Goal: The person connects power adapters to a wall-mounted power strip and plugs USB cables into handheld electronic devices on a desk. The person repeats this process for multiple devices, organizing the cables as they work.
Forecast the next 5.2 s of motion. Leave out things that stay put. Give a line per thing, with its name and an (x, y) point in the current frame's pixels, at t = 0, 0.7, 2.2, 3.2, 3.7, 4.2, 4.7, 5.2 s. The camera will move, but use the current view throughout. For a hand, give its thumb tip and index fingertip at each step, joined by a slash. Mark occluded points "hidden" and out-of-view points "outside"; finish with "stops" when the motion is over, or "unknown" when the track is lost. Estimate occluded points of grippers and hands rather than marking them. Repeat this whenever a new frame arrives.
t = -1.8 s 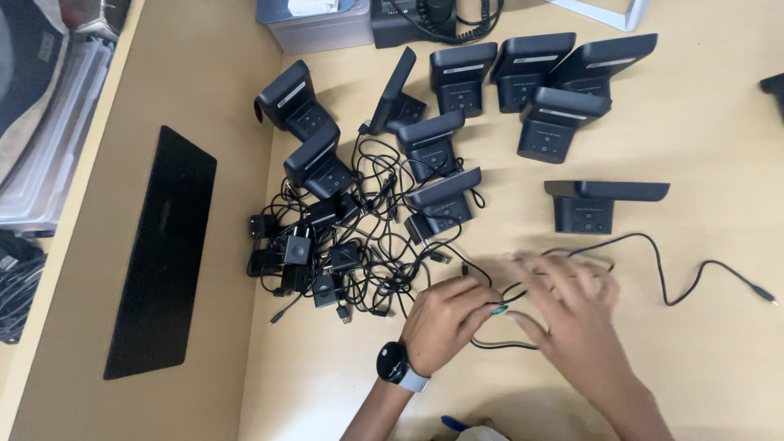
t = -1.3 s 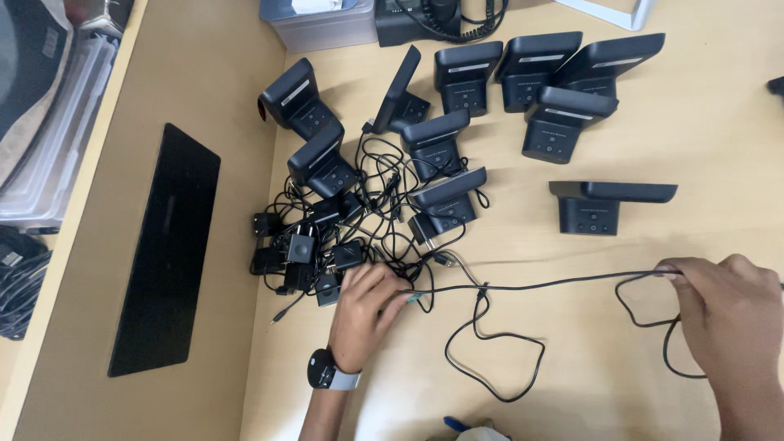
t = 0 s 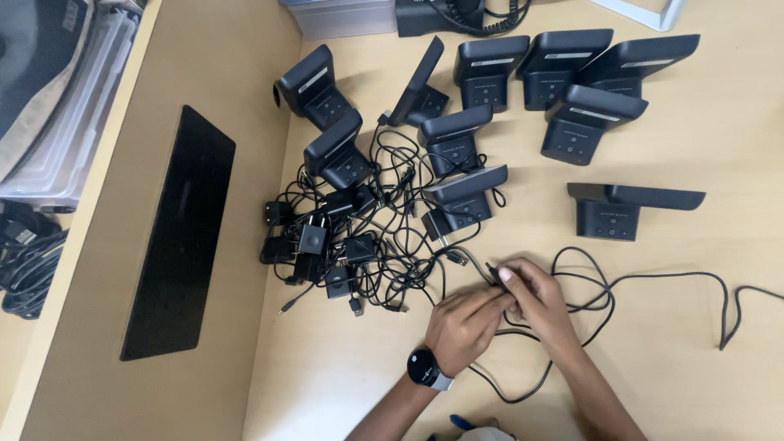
black USB cable: (609, 289) (615, 290) (639, 290) (713, 293) (730, 294) (719, 288) (674, 310) (664, 301)
black power adapter: (436, 224) (436, 224) (436, 224) (436, 224) (436, 224) (436, 224) (436, 224) (428, 250)
black QR payment speaker: (619, 207) (619, 207) (619, 207) (619, 207) (621, 220) (603, 219) (595, 218) (595, 218)
left hand: (497, 310)/(510, 297) (502, 312)/(515, 297) (518, 327)/(526, 311) (512, 293)/(517, 281) (604, 219)/(605, 194) (575, 224)/(569, 189) (436, 259)/(423, 237) (443, 260)/(427, 223)
right hand: (504, 274)/(496, 276) (524, 274)/(510, 273) (543, 269)/(537, 263) (632, 269)/(630, 254) (618, 275)/(626, 270) (627, 274)/(631, 270) (515, 271)/(510, 259) (514, 263)/(508, 256)

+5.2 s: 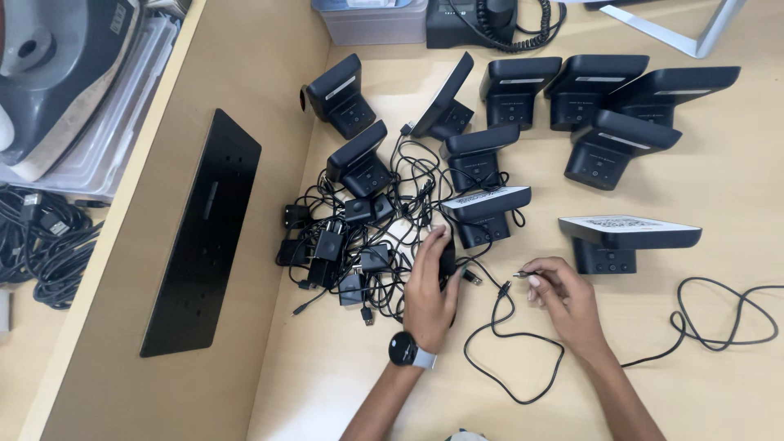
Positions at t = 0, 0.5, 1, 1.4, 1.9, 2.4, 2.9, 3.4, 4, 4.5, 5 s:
black USB cable: (688, 331) (694, 333) (690, 335) (695, 334) (700, 335) (702, 336) (698, 338) (703, 338) (703, 339) (695, 339) (586, 314)
black power adapter: (446, 260) (481, 285) (486, 294) (487, 288) (485, 289) (496, 297) (495, 296) (494, 295) (495, 297) (527, 274) (385, 302)
left hand: (461, 271)/(447, 234) (478, 293)/(490, 263) (484, 301)/(498, 278) (490, 294)/(498, 270) (489, 293)/(499, 270) (501, 307)/(509, 277) (510, 308)/(505, 282) (510, 308)/(506, 283) (495, 309)/(498, 267) (491, 294)/(480, 260) (477, 289)/(483, 278)
right hand: (532, 279)/(527, 272) (546, 288)/(542, 280) (521, 288)/(518, 283) (527, 286)/(527, 278) (522, 293)/(518, 285) (534, 289)/(530, 283) (535, 290)/(529, 283) (527, 294)/(521, 286) (504, 311)/(510, 278) (535, 292)/(550, 266) (400, 322)/(412, 285)

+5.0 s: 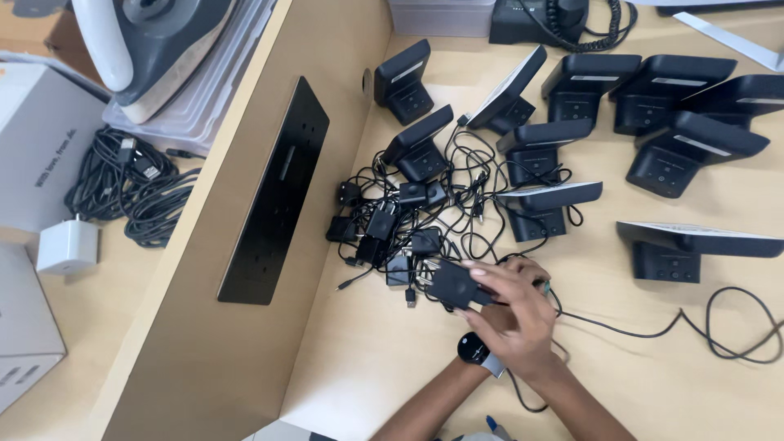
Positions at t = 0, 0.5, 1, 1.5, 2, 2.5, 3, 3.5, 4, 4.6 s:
black USB cable: (680, 314) (564, 317) (559, 314) (569, 312) (594, 319) (617, 340) (581, 415) (582, 318) (619, 272) (608, 335)
black power adapter: (452, 284) (324, 223) (322, 222) (310, 223) stops
left hand: (539, 284)/(547, 274) (548, 287)/(548, 281) (545, 288)/(544, 268) (551, 289)/(551, 267) (552, 297)/(550, 273) (578, 320)/(583, 297) (634, 391)/(646, 376) (426, 254)/(436, 299) (573, 348)/(597, 328) (560, 333)/(554, 330)
right hand: (465, 306)/(485, 269) (334, 249)/(336, 210) (331, 246)/(332, 207) (320, 243)/(324, 204) (425, 262)/(431, 242) (716, 335)/(726, 336) (592, 320)/(593, 320) (662, 325)/(673, 323) (716, 355)/(721, 351) (723, 381)/(734, 377)

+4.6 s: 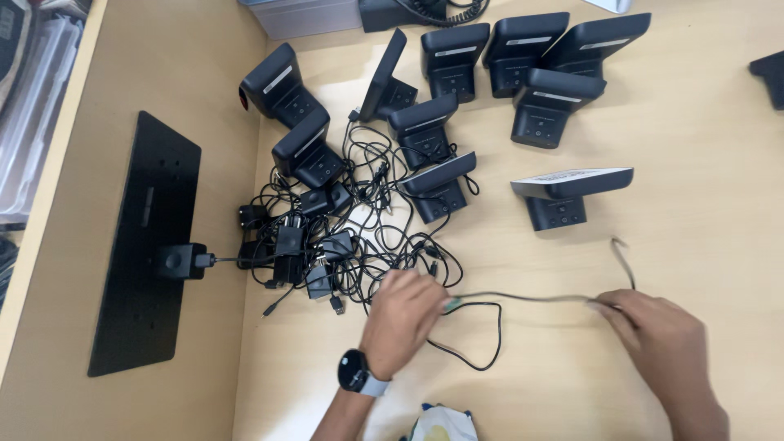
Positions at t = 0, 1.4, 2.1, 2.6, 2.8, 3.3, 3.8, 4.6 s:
black USB cable: (496, 294) (494, 355) (490, 355) (488, 352) (484, 353) (484, 357) (482, 361) (475, 356)
black QR payment speaker: (565, 195) (560, 210) (522, 215) (527, 219) (528, 220) (528, 220) (518, 219) (513, 218)
left hand: (449, 304)/(443, 303) (534, 216)/(521, 197) (503, 219)/(488, 202) (507, 222)/(491, 202) (506, 223)/(493, 199) (505, 221)/(494, 213) (497, 218)/(488, 213) (490, 214)/(489, 208)
right hand: (598, 309)/(606, 304) (635, 279)/(640, 269) (554, 271)/(561, 267) (551, 268)/(553, 259) (548, 268)/(548, 259) (545, 282)/(539, 268) (509, 319)/(482, 288) (551, 277)/(541, 244)

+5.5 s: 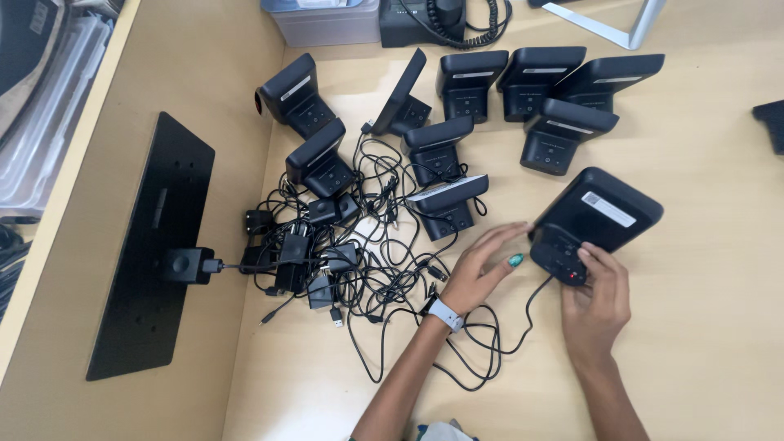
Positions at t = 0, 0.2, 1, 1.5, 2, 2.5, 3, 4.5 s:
black USB cable: (472, 377) (472, 377) (472, 377) (472, 377) (484, 366) (530, 266) (516, 345) (521, 319)
black power adapter: (186, 265) (186, 265) (186, 265) (186, 265) (278, 257) (555, 222) (536, 271) (473, 251)
black QR payment speaker: (592, 224) (594, 213) (549, 201) stops
left hand: (518, 262)/(524, 224) (518, 276)/(535, 232) (487, 238)/(498, 231) (495, 239)/(503, 233) (514, 273)/(526, 260) (563, 331)/(575, 305) (516, 253)/(523, 242) (476, 255)/(454, 236)
right hand: (564, 272)/(579, 252) (568, 258)/(580, 237) (544, 269)/(550, 253) (207, 311)/(204, 256) (274, 282)/(282, 243) (572, 256)/(554, 200) (545, 199)/(536, 178) (539, 231)/(546, 215)

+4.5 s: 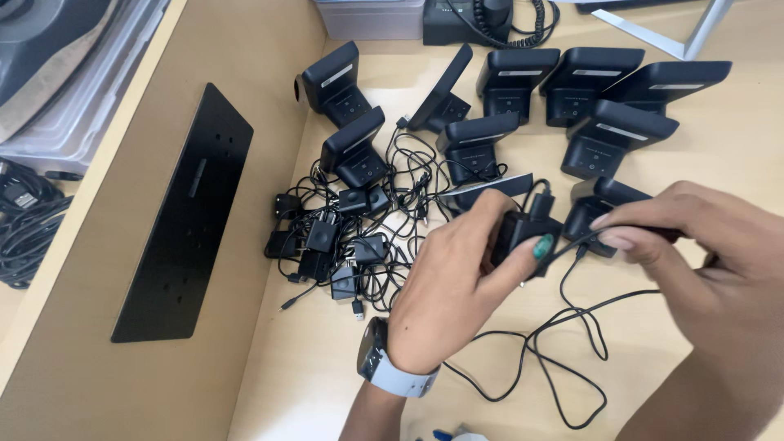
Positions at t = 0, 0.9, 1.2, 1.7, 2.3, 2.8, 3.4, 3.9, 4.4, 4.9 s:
black USB cable: (551, 325) (524, 334) (523, 245) (610, 249) (559, 194) (509, 228) (574, 243) (444, 140) (585, 290) (527, 192)
black power adapter: (527, 243) (528, 213) (434, 158) (535, 238) (552, 221) (418, 150) (577, 256) (430, 156) (590, 307) (534, 208)
left hand: (538, 244)/(513, 223) (510, 218)/(515, 179) (423, 162)/(430, 140) (539, 248)/(529, 211) (541, 232)/(542, 189) (421, 174)/(403, 136) (553, 266)/(560, 215) (440, 173)/(420, 138) (569, 299)/(581, 269) (521, 207)/(529, 190)
right hand: (607, 226)/(615, 210) (545, 229)/(536, 215) (505, 252)/(497, 226) (649, 188)/(646, 191) (581, 189)/(562, 172) (584, 263)/(569, 249) (594, 207)/(576, 190) (549, 250)/(544, 228) (611, 213)/(606, 193) (557, 227)/(546, 217)

